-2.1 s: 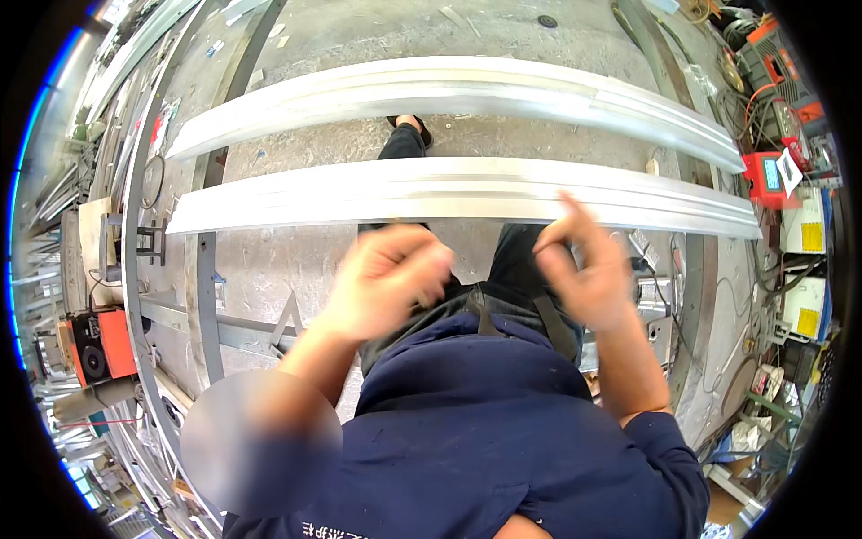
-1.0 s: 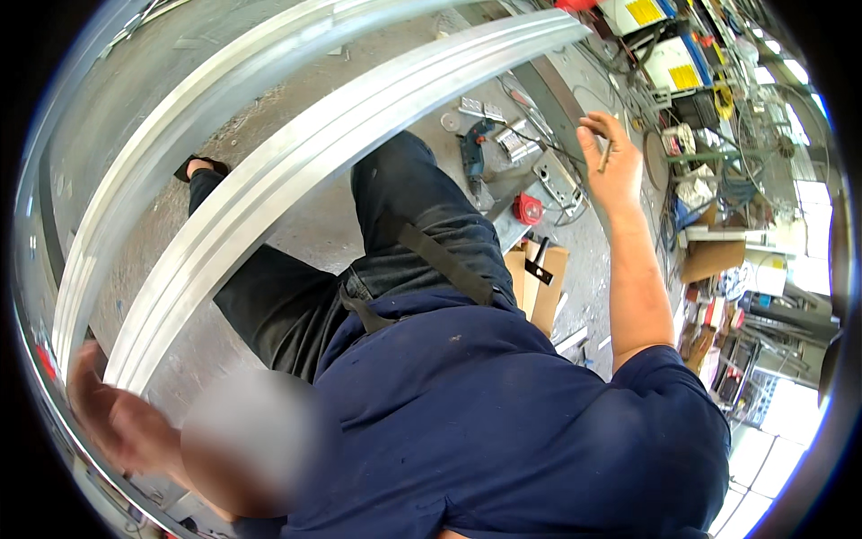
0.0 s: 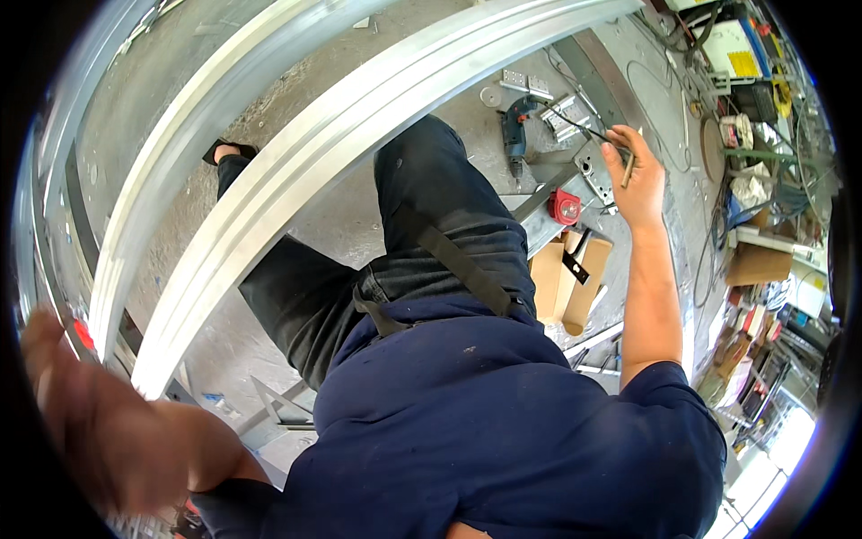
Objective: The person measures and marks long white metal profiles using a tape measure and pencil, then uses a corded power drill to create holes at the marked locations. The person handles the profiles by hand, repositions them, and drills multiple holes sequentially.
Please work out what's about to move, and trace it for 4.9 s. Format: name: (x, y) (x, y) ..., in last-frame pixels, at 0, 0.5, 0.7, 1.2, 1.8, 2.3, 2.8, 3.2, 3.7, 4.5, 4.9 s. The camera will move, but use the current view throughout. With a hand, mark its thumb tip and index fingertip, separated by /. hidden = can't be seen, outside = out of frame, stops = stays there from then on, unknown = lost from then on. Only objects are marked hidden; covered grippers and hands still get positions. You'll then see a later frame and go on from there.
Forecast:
wooden pencil: (630, 160) (646, 216) (619, 186) (620, 187) (636, 170) (553, 166) (334, 184) (351, 194) (333, 199) (362, 85) (359, 91)
steel mortise lock body: (597, 174) (597, 174) (597, 173) (598, 171) (634, 148) (535, 119) (267, 260) (274, 282) (252, 228) (271, 202) (271, 199)
right hand: (605, 149)/(616, 133) (629, 197)/(636, 189) (604, 177)/(613, 162) (598, 190)/(619, 174) (614, 169)/(641, 161) (572, 144)/(578, 81) (301, 210)/(311, 173) (344, 202)/(326, 202) (323, 210)/(319, 203) (338, 99)/(360, 75) (337, 97)/(361, 76)

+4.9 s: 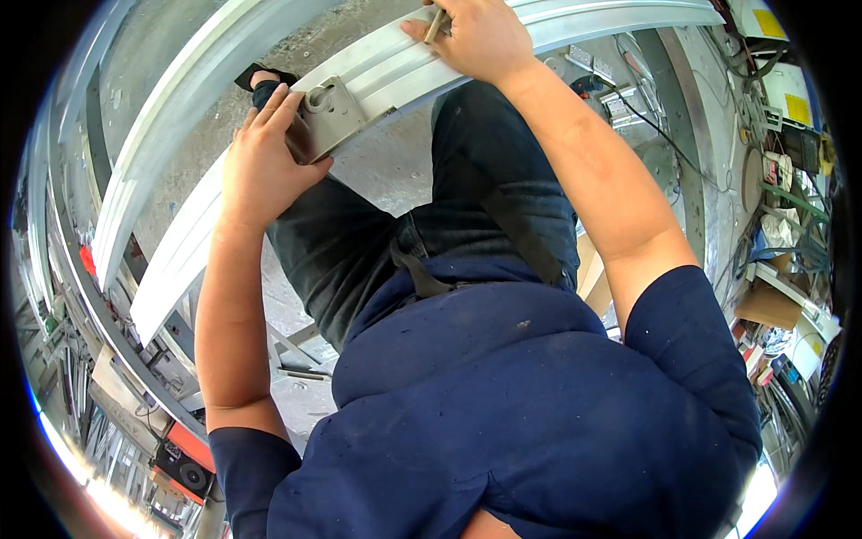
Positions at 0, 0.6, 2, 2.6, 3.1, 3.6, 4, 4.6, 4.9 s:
wooden pencil: (436, 23) (434, 27) (477, 13) (466, 85) (449, 98) (457, 41) (356, 85) (349, 93) (349, 93)
steel mortise lock body: (314, 125) (313, 126) (327, 125) (336, 119) (318, 135) (313, 142) (314, 151) (308, 152) (305, 153)
left hand: (318, 160)/(296, 92) (319, 159)/(296, 92) (354, 119)/(325, 67) (351, 111)/(331, 65) (330, 160)/(281, 94) (324, 165)/(282, 97) (323, 172)/(282, 101) (314, 172)/(279, 98) (310, 173)/(278, 98)
right hand: (411, 24)/(440, 8) (409, 23)/(436, 5) (446, 17)/outside (439, 100)/(435, 85) (421, 110)/(420, 95) (429, 34)/(417, 39) (346, 98)/(339, 92) (338, 103)/(331, 94) (338, 103)/(329, 95)

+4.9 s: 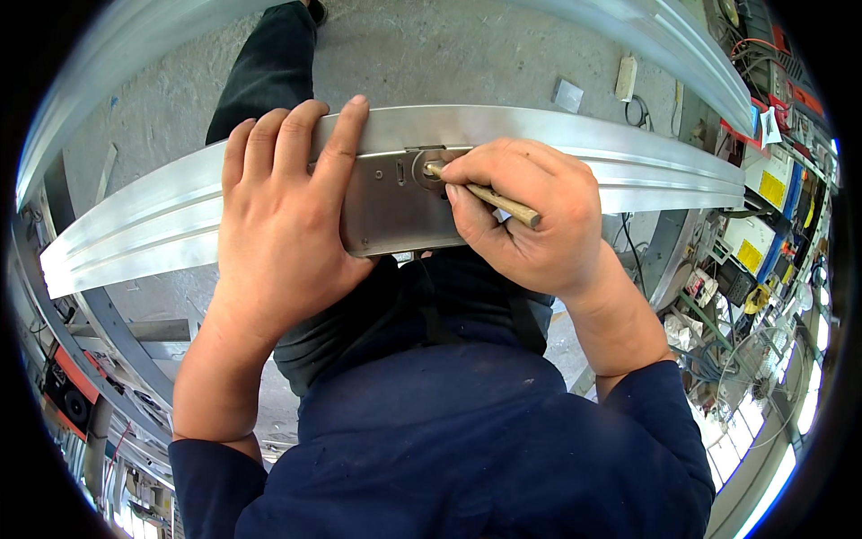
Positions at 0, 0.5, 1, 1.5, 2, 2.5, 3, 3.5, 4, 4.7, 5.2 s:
wooden pencil: (485, 194) (483, 175) (519, 172) (508, 170) (509, 167) (540, 198) (493, 195) (489, 194) (476, 191) (487, 216) (469, 218)
right hand: (455, 185)/(458, 178) (457, 179)/(462, 172) (491, 181)/(485, 166) (478, 178)/(476, 169) (479, 172)/(490, 171) (511, 197)/(503, 181) (471, 196)/(464, 183) (466, 192)/(457, 177) (459, 190)/(449, 173) (467, 206)/(464, 193) (470, 222)/(462, 190)

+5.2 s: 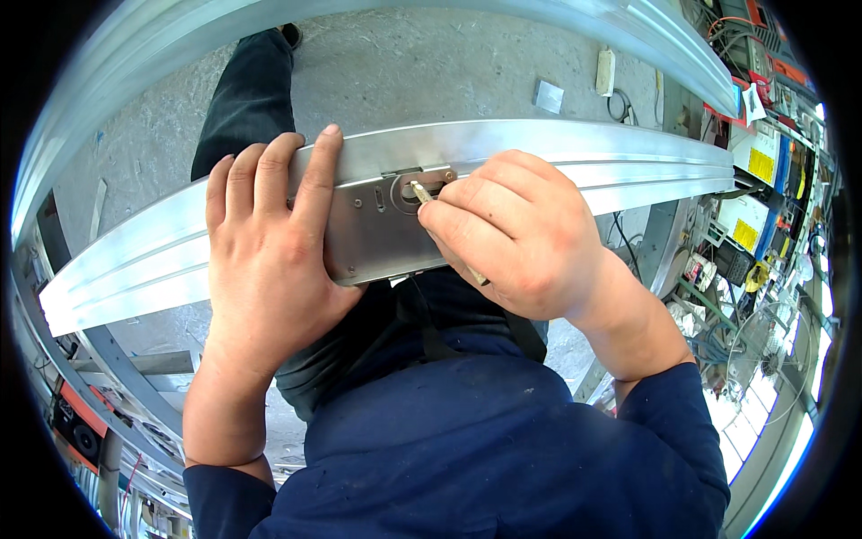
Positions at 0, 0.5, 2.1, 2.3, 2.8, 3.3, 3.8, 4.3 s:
wooden pencil: (453, 237) (480, 232) (514, 182) (534, 170) (388, 224) (351, 224) (351, 226) (344, 246)
left hand: (341, 248)/(332, 130) (334, 248)/(334, 129) (334, 251)/(330, 129) (334, 270)/(319, 128) (290, 294)/(259, 186) (290, 291)/(265, 192) stops
right hand: (454, 241)/(442, 211) (470, 229)/(462, 208) (484, 190)/(472, 176) (506, 184)/(490, 164) (360, 234)/(356, 220) (330, 227)/(323, 218) (324, 229)/(327, 226) (323, 240)/(323, 231)

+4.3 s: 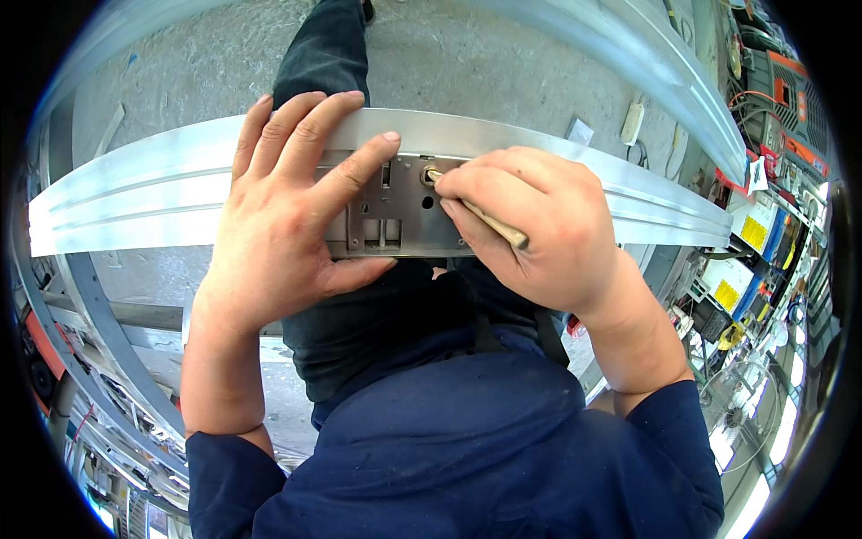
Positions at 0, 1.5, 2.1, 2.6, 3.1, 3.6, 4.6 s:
wooden pencil: (478, 212) (485, 173) (471, 210) (617, 178) (651, 255) (632, 300) hidden
steel mortise lock body: (450, 209) (455, 207) (448, 208) (459, 208) (453, 196) (469, 233) (674, 322)
left hand: (363, 251)/(383, 141) (360, 249)/(384, 144) (359, 250)/(386, 144) (361, 249)/(384, 140) (353, 234)/(373, 121) (414, 235)/(459, 175) (499, 286)/(596, 237)
right hand: (455, 202)/(461, 193) (455, 181)/(463, 173) (455, 199)/(460, 190) (596, 191)/(580, 154) (635, 256)/(639, 232) (616, 302)/(625, 287) (635, 318)/(656, 319)

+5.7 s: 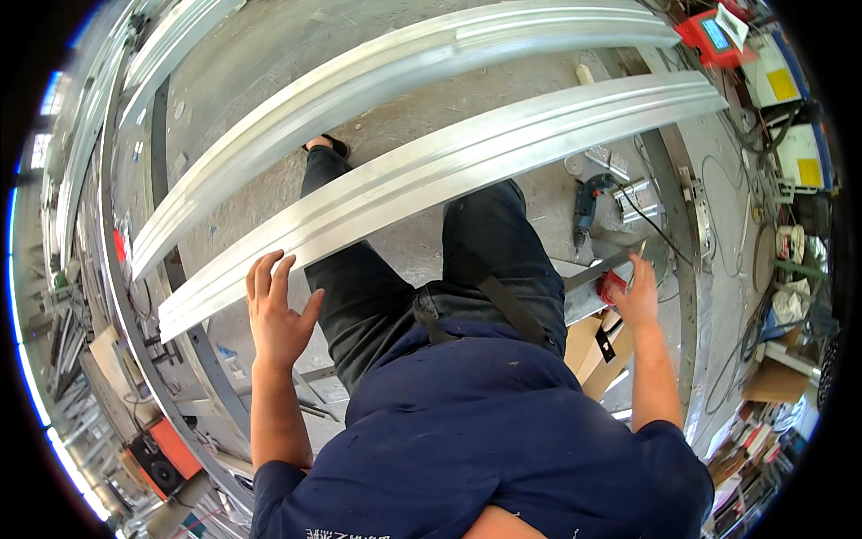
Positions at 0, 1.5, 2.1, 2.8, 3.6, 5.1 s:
wooden pencil: (637, 263) (635, 195) (610, 203) (496, 118) (519, 133) (520, 133)
shorter silver metal profile: (280, 124) (280, 124) (303, 107) (381, 180) (394, 201) (408, 241)
left hand: (315, 294)/(293, 258) (256, 340)/(247, 343) (251, 153)/(234, 145) (301, 231)/(283, 218) (283, 267)/(258, 254) (275, 278)/(255, 266)
right hand: (615, 284)/(635, 254) (611, 208)/(618, 180) (585, 216)/(590, 187) (480, 145)/(481, 118) (500, 168)/(502, 134) (505, 172)/(508, 142)

